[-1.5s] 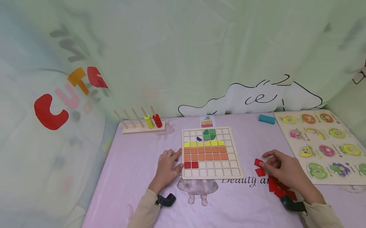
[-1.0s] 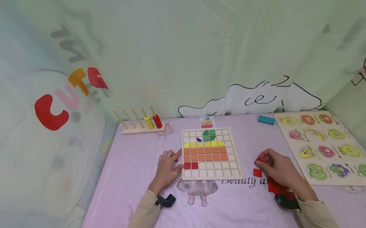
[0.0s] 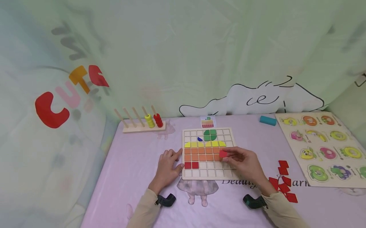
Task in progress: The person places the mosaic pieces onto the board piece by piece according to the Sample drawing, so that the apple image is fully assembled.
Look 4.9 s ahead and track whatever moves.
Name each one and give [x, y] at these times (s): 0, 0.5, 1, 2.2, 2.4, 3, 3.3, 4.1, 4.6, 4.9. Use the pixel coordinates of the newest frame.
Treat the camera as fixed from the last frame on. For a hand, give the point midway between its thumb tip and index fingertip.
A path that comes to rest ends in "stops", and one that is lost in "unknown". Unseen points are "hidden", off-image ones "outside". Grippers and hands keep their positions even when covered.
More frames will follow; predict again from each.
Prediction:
red square tile: [223, 155] [204, 165] stops
red square tile: [258, 173] [258, 173] [258, 173] [259, 167] [243, 164] [211, 167] stops
right hand: [232, 155] [212, 166] [213, 165] [262, 167] [250, 161] [221, 167] [219, 167] [219, 165] [221, 165] [224, 166]

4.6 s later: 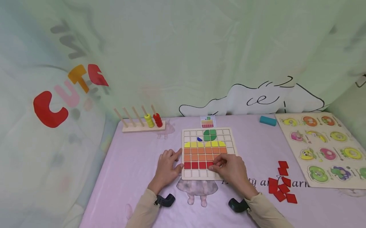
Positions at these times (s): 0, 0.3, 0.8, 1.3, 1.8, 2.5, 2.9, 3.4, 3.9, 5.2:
red square tile: [273, 182] [273, 182] [273, 182] [268, 175] [262, 152] [227, 160] [219, 165] stops
red square tile: [283, 172] [283, 172] [283, 172] [283, 172] [283, 172] [283, 172] [283, 172] [283, 172] [283, 172] [247, 153]
red square tile: [273, 189] [273, 189] [273, 189] [271, 186] [268, 182] stops
right hand: [221, 165] [224, 166] [274, 180] [273, 176] [268, 150] [236, 159] [227, 164] [228, 165] [238, 159] [252, 153]

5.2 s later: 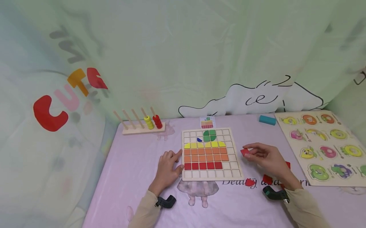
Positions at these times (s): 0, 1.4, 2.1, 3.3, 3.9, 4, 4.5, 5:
red square tile: [245, 153] [226, 165] stops
red quarter-circle tile: [250, 182] [250, 182] [248, 180] [222, 160] [190, 171] [190, 172] stops
right hand: [252, 152] [236, 164] [257, 181] [231, 160] [200, 171] [199, 173] stops

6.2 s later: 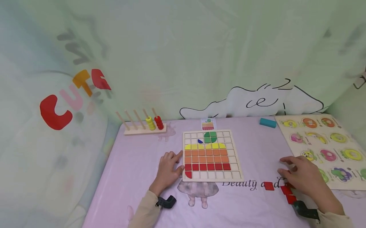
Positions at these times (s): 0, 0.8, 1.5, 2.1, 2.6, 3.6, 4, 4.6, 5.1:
red square tile: hidden hidden [250, 154] [222, 155] [202, 167] [195, 174] stops
right hand: [288, 167] [287, 167] [258, 153] [230, 155] [211, 168] [205, 174] [205, 175] [212, 174] [267, 179]

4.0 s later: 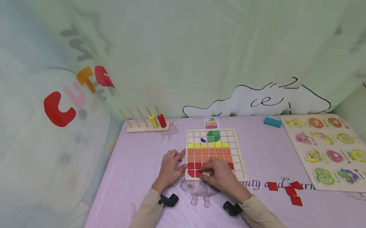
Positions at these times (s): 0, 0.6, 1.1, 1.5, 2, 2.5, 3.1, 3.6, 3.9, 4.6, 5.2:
red square tile: [273, 186] [273, 186] [273, 186] [275, 183] [269, 167] [236, 161] [207, 173] stops
right hand: [208, 174] [215, 173] [271, 179] [280, 183] [273, 165] [244, 162] [215, 174] [217, 174] [216, 174] [266, 174] [294, 188]

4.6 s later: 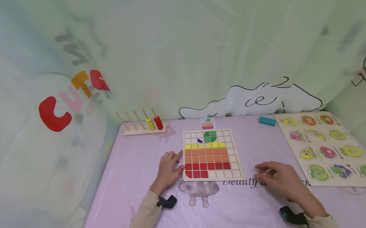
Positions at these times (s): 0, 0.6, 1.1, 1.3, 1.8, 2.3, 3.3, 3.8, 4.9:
red square tile: [285, 186] [284, 184] [265, 174] [258, 171] [260, 174] [256, 169] [223, 161] [211, 172] [212, 174]
red square tile: [292, 198] [292, 198] [267, 185] [262, 181] stops
right hand: [262, 172] [289, 184] [270, 175] [263, 171] [264, 175] [263, 163] [232, 162] [221, 173] [223, 173]

